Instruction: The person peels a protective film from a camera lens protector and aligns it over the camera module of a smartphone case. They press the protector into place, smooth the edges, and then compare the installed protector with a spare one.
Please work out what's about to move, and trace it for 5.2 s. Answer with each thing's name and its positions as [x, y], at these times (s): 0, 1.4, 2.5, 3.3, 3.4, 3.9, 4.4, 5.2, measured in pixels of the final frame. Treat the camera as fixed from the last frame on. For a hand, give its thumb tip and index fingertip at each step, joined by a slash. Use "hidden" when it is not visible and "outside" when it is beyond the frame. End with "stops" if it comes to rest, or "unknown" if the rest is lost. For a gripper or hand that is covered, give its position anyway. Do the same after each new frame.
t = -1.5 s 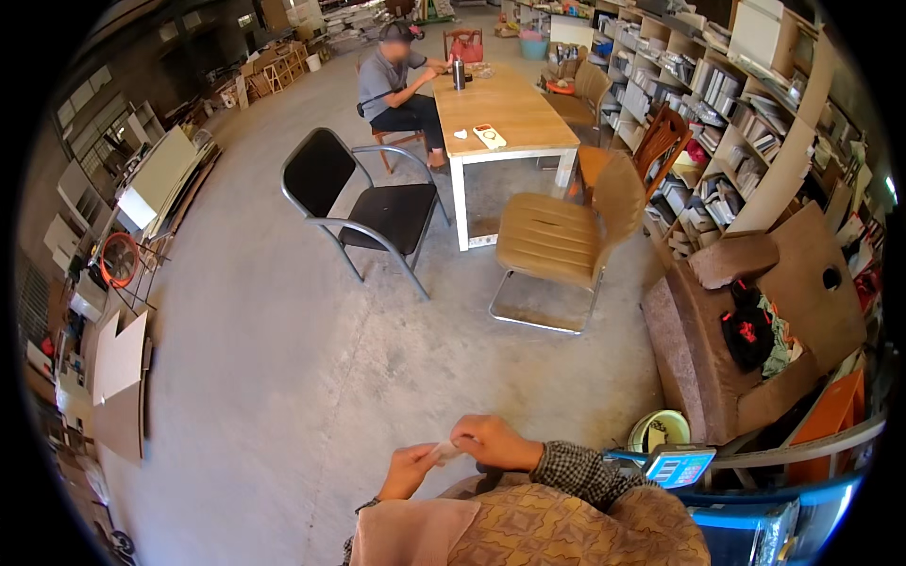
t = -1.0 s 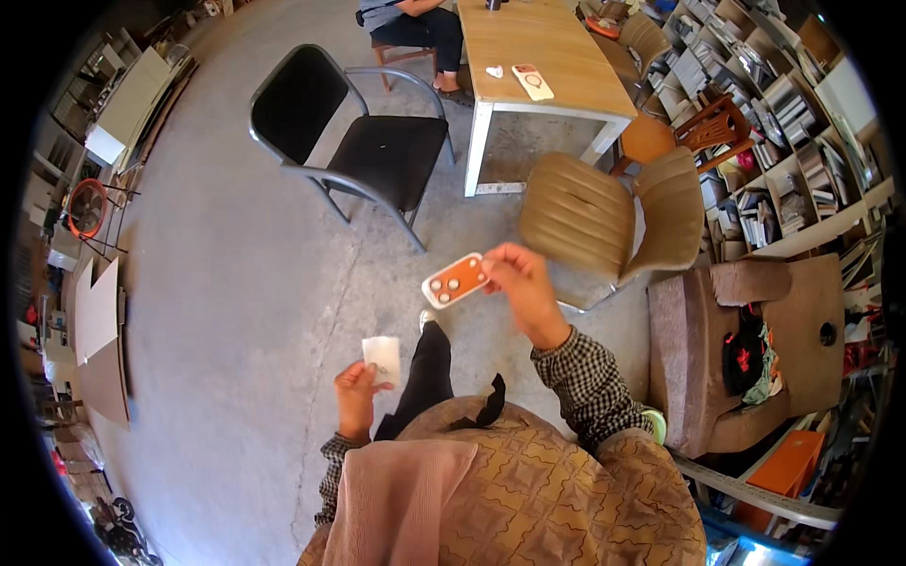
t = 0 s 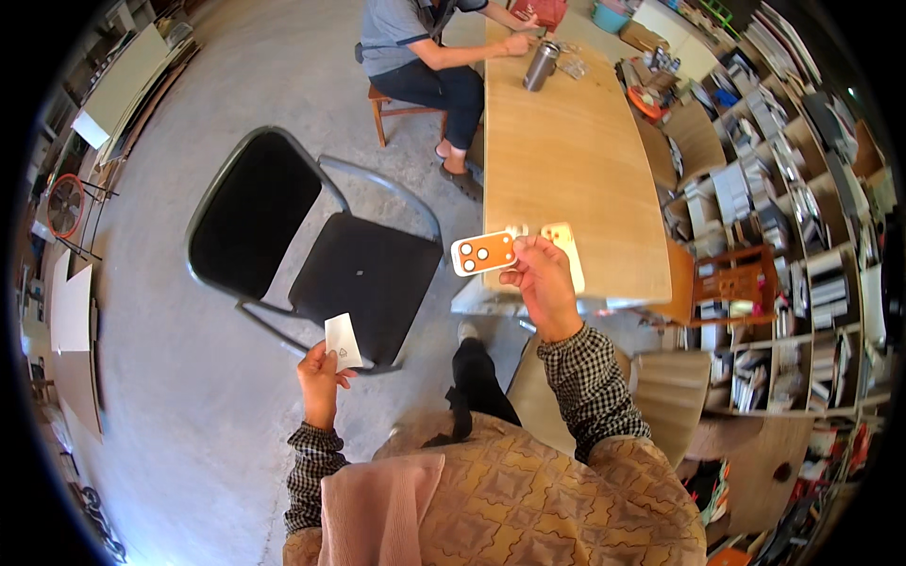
orange camera lens protector: [486, 253] [519, 205] [559, 225] [560, 222] [559, 223] [559, 227] [559, 230] [567, 242]
white backing film: [456, 258] [513, 223] [559, 236] [561, 238] [560, 240] [560, 238] [560, 243] [564, 253]
small white packaging sleeve: [343, 342] [575, 179] stops
left hand: [332, 352]/[338, 340] [500, 213]/[508, 211] [553, 236]/[559, 235] [548, 237]/[550, 233] [549, 239]/[550, 235] [553, 245]/[556, 239] [545, 249]/[549, 241] [551, 262]/[554, 260]
right hand: [521, 242]/[514, 248] [534, 184]/[529, 190] [563, 207]/[556, 215] [569, 240]/[573, 202] [567, 240]/[571, 203] [564, 245]/[559, 205] [564, 249]/[561, 210] [576, 259]/[558, 221]

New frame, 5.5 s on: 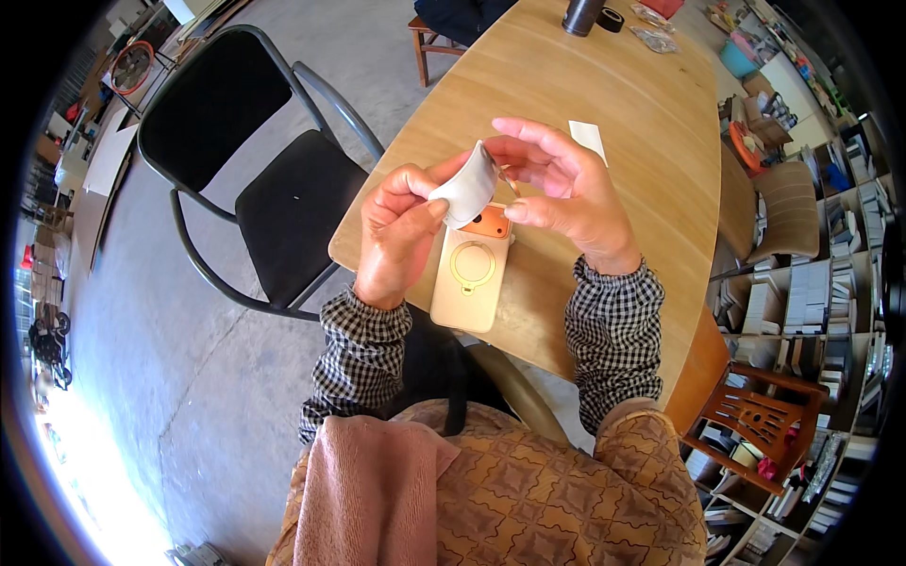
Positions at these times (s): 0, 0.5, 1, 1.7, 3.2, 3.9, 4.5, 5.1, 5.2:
orange camera lens protector: [503, 177] [507, 168] [532, 155] [498, 150] [477, 210] [479, 214] stops
white backing film: [466, 188] [455, 188] [424, 192] [477, 164] stops
left hand: [442, 201]/[441, 198] [425, 202]/[424, 198] [390, 195]/[396, 187] [425, 189]/[422, 184] [435, 191]/[445, 198] [446, 232]/[441, 204] [464, 237]/[467, 194] [465, 236]/[466, 201] [465, 236]/[465, 201]
right hand: [512, 206]/[499, 124] [525, 195]/[495, 126] [583, 156]/[511, 115] [475, 186]/[513, 110] [487, 227]/[480, 179] [490, 231]/[482, 190] stops

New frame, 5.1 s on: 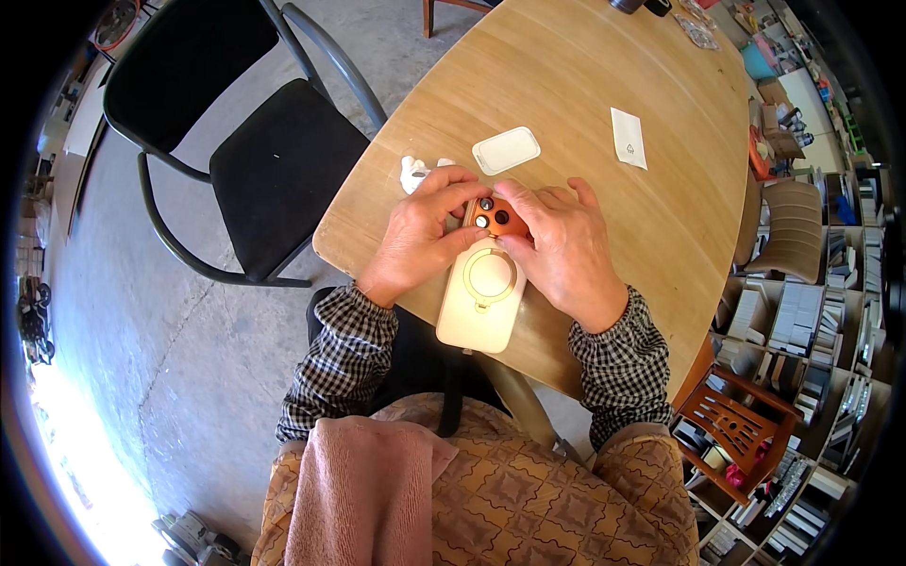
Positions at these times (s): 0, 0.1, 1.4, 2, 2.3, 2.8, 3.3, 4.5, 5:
right hand: [510, 236]/[508, 184] [509, 236]/[507, 184] [555, 264]/[565, 212] [537, 264]/[548, 227] [537, 261]/[548, 224] [535, 258]/[547, 217] stops

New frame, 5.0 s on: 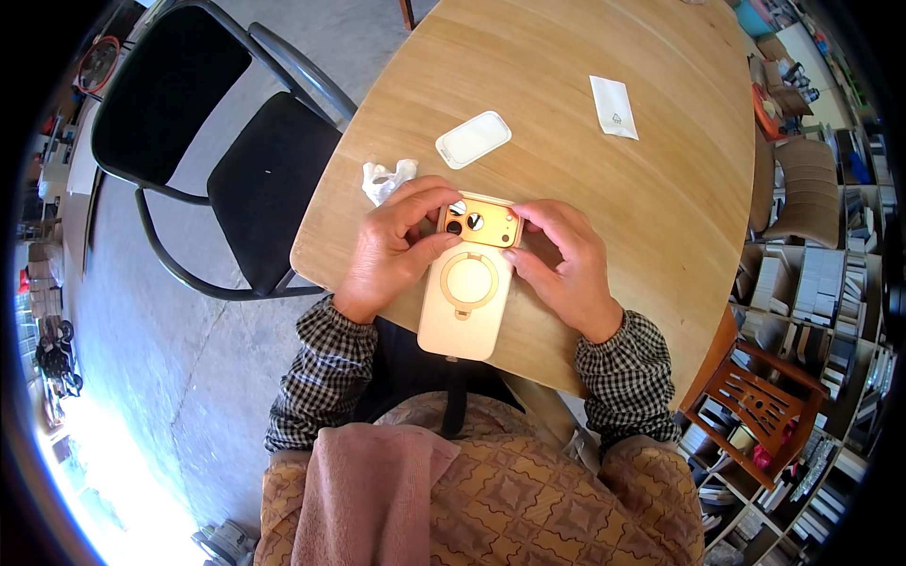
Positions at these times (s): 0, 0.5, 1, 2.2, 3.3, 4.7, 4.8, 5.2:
left hand: [452, 239]/[457, 199] [454, 240]/[456, 200] [452, 241]/[454, 201] [450, 246]/[458, 203] [452, 246]/[450, 190] [450, 251]/[450, 190] [452, 258]/[452, 193] [450, 264]/[432, 191]
right hand: [516, 252]/[521, 207] [516, 251]/[521, 209] [513, 252]/[521, 211] [511, 254]/[518, 210] [507, 260]/[515, 220] [522, 241]/[525, 205] [529, 233]/[536, 197] [496, 257]/[505, 213]

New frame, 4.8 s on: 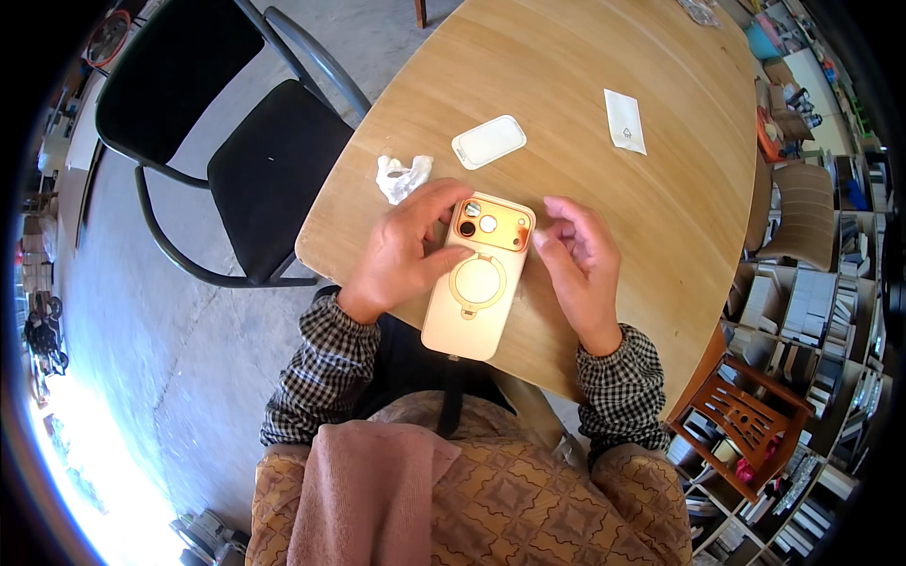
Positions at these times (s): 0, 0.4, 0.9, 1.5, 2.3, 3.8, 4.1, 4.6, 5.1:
orange camera lens protector: [493, 224] [485, 227] [465, 226] [456, 233] [461, 238] [464, 241] stops
smartphone in cream case with ring stand: [477, 279] [474, 279] [461, 277] [454, 281] [458, 282] [458, 286] stops
left hand: [462, 256]/[467, 192] [460, 262]/[447, 189] [437, 259]/[411, 178] [431, 266]/[406, 179] unknown
right hand: [539, 236]/[548, 203] [507, 258]/[517, 215] [490, 260]/[512, 203] [495, 270]/[504, 203] [498, 266]/[505, 204] [501, 256]/[505, 207] stops

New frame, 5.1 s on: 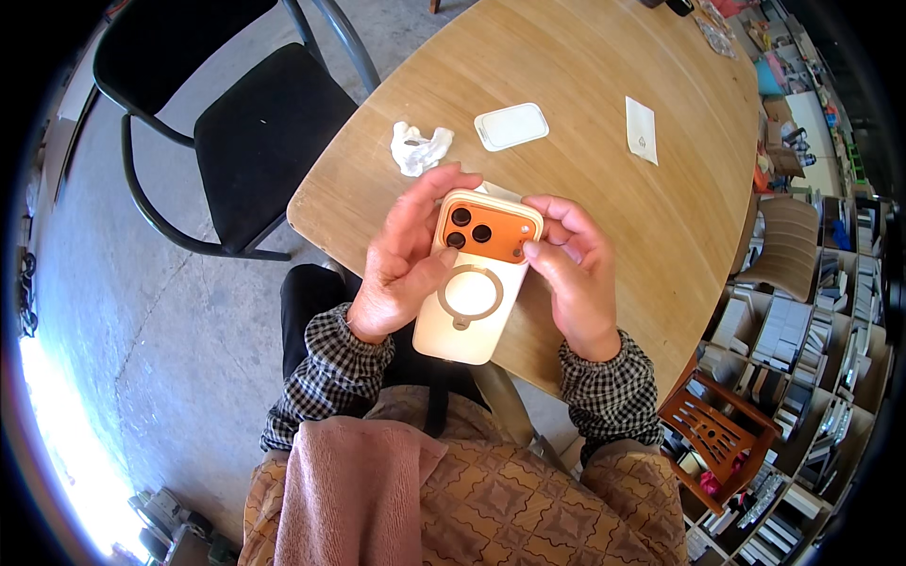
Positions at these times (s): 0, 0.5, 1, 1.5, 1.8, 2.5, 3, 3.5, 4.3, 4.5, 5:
left hand: [453, 257]/[455, 162] [446, 256]/[453, 161] [443, 253]/[451, 160] [447, 255]/[457, 163] [453, 256]/[465, 164] [456, 251]/[473, 167] [451, 275]/[483, 183] [456, 269]/[485, 191] [453, 269]/[477, 182] stops

